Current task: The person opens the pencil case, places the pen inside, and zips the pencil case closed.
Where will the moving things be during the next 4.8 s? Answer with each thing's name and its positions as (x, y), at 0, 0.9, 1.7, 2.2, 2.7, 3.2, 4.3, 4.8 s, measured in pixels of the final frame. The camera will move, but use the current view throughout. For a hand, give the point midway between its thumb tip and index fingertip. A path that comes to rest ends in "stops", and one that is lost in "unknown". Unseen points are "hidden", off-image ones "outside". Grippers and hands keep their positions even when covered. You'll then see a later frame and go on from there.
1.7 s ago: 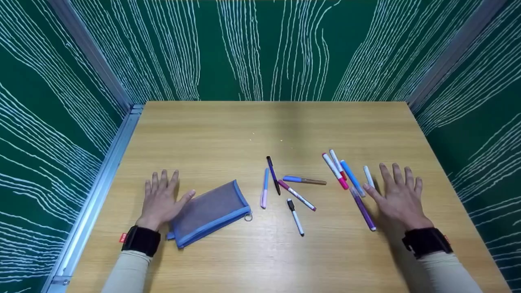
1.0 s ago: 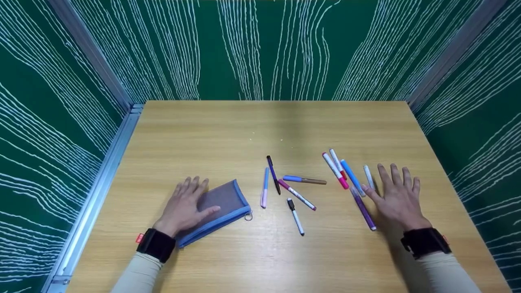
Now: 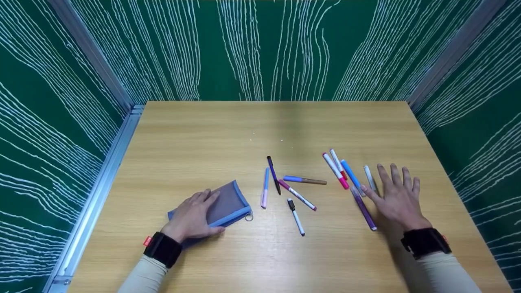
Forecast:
blue mesh pencil case: (212, 213) (213, 217) (224, 220) (228, 219) (232, 216) (234, 215) stops
left hand: (232, 208) (231, 207) (236, 210) (243, 216) (246, 212) (244, 205) stops

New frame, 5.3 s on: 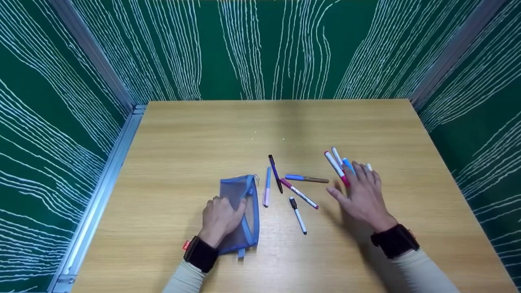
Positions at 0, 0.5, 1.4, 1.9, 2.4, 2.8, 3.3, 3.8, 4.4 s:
light blue and lilac pen: (267, 187) (267, 187) (267, 187) (267, 187) (267, 187) (267, 187) (267, 188) (271, 187) (264, 205)
right hand: (347, 174) (327, 177) (297, 180) (285, 188) (282, 191) (282, 193) (284, 196) (286, 200) (280, 218)

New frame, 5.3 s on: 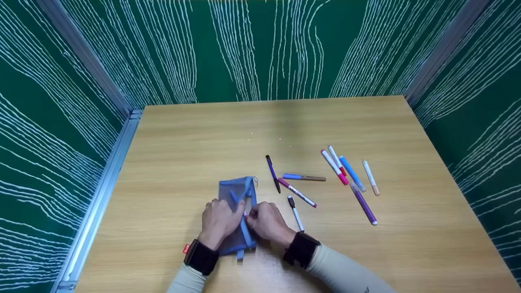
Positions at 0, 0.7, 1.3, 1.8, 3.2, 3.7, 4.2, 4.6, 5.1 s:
white marker with black cap: (296, 214) (296, 214) (296, 214) (296, 214) (296, 214) (292, 211) (292, 211) (288, 209) (277, 208)
right hand: (259, 218) (255, 220) (253, 217) (258, 215) (305, 209) (310, 210) (311, 210) (301, 207) (287, 205)

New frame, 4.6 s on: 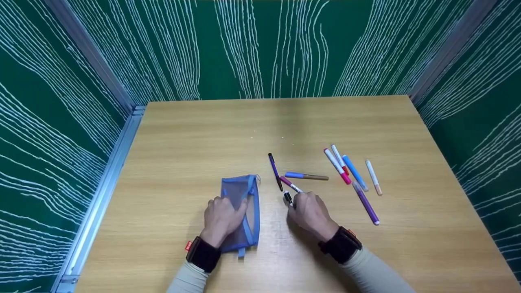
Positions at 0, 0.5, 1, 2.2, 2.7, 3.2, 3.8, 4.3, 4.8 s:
white marker with black cap: (291, 207) (280, 206) (270, 206) (241, 212) (236, 212) stops
right hand: (302, 206) (289, 204) (278, 204) (255, 208) (254, 208) (256, 208) (261, 205) (271, 195) (284, 181)

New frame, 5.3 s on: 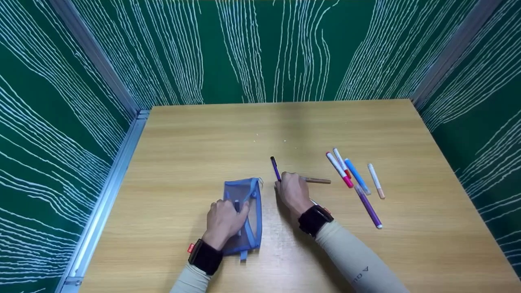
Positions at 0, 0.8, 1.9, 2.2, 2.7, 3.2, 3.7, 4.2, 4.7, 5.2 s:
thin dark purple pen: (278, 175) (278, 175) (277, 175) (276, 177) (274, 185) (271, 198) (261, 208) (252, 212) (241, 208) (240, 209)
right hand: (291, 182) (294, 180) (292, 184) (289, 185) (286, 196) (285, 209) (277, 218) (265, 220) (259, 219) (258, 218)

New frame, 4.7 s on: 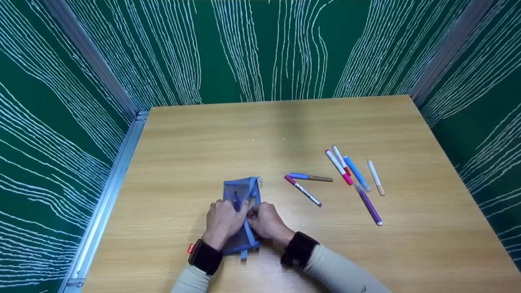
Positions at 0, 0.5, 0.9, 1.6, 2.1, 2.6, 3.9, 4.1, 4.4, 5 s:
slim white marker with magenta cap: (303, 190) (303, 190) (303, 190) (303, 190) (303, 190) (303, 190) (298, 186) (295, 187) (289, 187) (274, 195)
right hand: (259, 218) (257, 217) (260, 213) (277, 199) (289, 191) (301, 186) (319, 187) (318, 188) (315, 189) (295, 199)

